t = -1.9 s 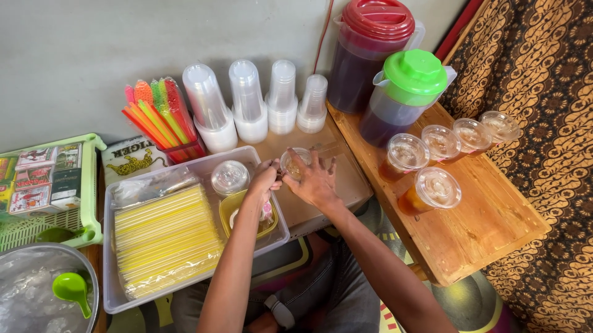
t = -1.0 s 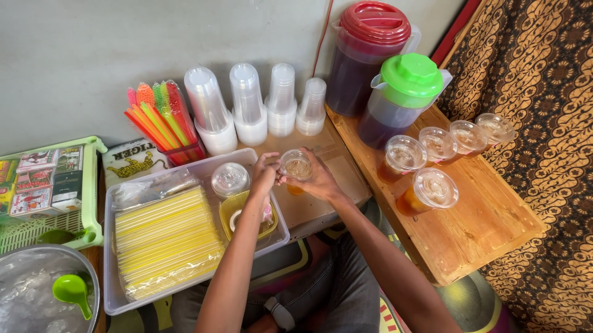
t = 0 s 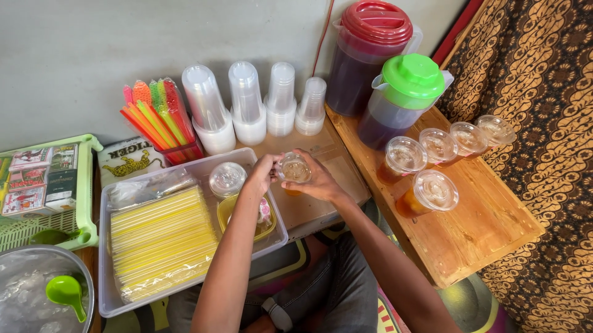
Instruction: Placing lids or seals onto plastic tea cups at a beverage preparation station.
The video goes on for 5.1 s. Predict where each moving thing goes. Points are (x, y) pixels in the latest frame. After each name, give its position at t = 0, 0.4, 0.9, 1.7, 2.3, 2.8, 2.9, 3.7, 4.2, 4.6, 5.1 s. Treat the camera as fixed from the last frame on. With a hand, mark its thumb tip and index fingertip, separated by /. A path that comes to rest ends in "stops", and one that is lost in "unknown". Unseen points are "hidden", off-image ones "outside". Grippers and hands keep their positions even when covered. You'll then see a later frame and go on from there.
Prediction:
left hand: (286, 154)/(280, 162) (280, 159)/(278, 164) (277, 157)/(279, 165) (277, 161)/(281, 168) (282, 157)/(283, 165) (282, 159)/(282, 164) (281, 158)/(281, 163) (283, 165)/(284, 160) (281, 175)/(280, 154) (283, 172)/(281, 156) (297, 185)/(287, 163)
right hand: (283, 189)/(290, 150) (283, 188)/(292, 150) (283, 188)/(292, 150) (273, 181)/(283, 154) (278, 181)/(290, 149) (296, 159)/(295, 144) (297, 159)/(295, 146) (284, 175)/(294, 147) (283, 178)/(293, 146) (285, 174)/(294, 146) (313, 168)/(304, 146)

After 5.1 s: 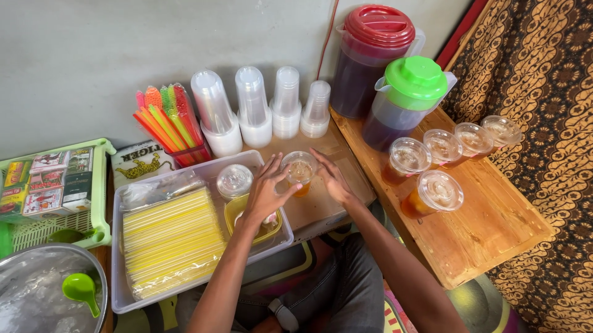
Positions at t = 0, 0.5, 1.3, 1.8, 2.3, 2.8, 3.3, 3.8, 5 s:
left hand: (301, 186)/(292, 165) (294, 186)/(303, 176) (295, 184)/(296, 182) (298, 185)/(298, 184) (303, 179)/(299, 178) (300, 175)/(298, 176) (299, 175)/(297, 168) (297, 172)/(299, 164) (299, 182)/(302, 170)
right hand: (316, 169)/(308, 148) (309, 183)/(304, 181) (308, 183)/(310, 187) (308, 177)/(310, 179) (311, 180)/(311, 177) (310, 181)/(311, 177) (308, 182)/(308, 179) (305, 184)/(307, 180) (303, 180)/(306, 178)

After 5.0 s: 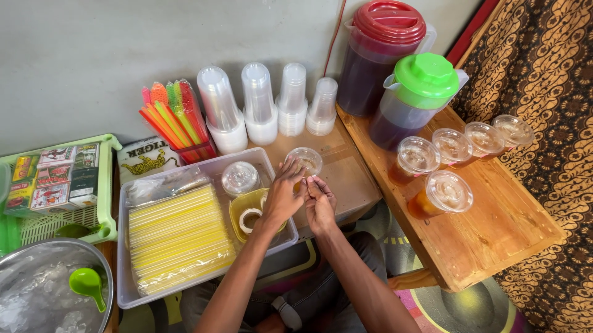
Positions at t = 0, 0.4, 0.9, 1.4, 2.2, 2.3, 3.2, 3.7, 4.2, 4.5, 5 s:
left hand: (305, 180)/(308, 168) (300, 188)/(311, 171) (305, 180)/(312, 171) (289, 162)/(286, 153) (285, 158)/(284, 151) (285, 158)/(284, 151) (285, 155)/(284, 150) (284, 155)/(284, 151) (290, 145)/(289, 153) (290, 146)/(288, 153) (287, 150)/(286, 158)
right hand: (309, 179)/(312, 176) (312, 180)/(314, 175) (319, 169)/(324, 165) (318, 168)/(322, 157) (290, 178)/(313, 147) (289, 178)/(314, 146) (289, 171)/(307, 144) (285, 167)/(301, 145) (287, 170)/(303, 144) (288, 173)/(301, 143) (288, 174)/(298, 146)

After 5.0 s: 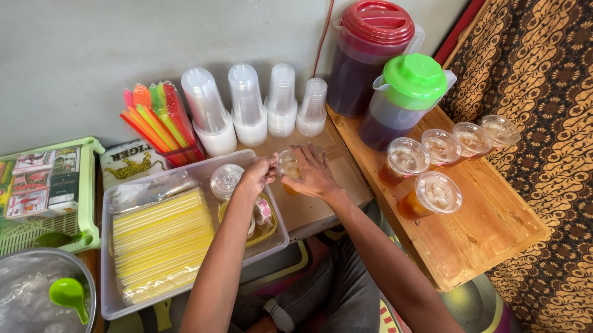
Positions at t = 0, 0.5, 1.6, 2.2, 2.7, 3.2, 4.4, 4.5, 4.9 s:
small lidded plastic cup of iced tea: (290, 169) (290, 169) (291, 169) (295, 167) (312, 156) (310, 153) (305, 160) stops
left hand: (278, 153)/(277, 161) (278, 154)/(279, 164) (282, 163)/(273, 159) (278, 163)/(276, 154) (256, 176)/(261, 169) (243, 186)/(247, 181) (281, 158)/(281, 150) (269, 163)/(270, 157) (247, 215)/(252, 209)
right hand: (279, 177)/(289, 149) (278, 179)/(288, 151) (279, 186)/(299, 140) (291, 180)/(298, 149) (304, 166)/(317, 142) (299, 164)/(316, 140) (316, 177)/(321, 147) (326, 174)/(330, 153) (304, 171)/(310, 192)

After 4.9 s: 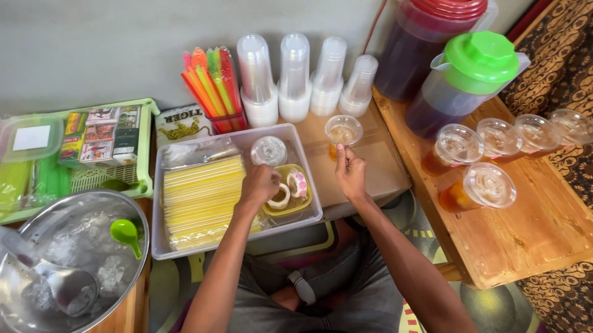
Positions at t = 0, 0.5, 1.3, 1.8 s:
pink and white sticker roll: (297, 185) (297, 185) (268, 149) (271, 151)
white tape roll: (279, 196) (279, 196) (287, 176) (291, 173)
left hand: (278, 186)/(283, 181) (273, 186)/(277, 181) (270, 147)/(269, 137) (269, 148)/(267, 140)
right hand: (339, 146)/(343, 168) (319, 161)/(318, 146) (271, 170)/(281, 141) (270, 169)/(282, 155)

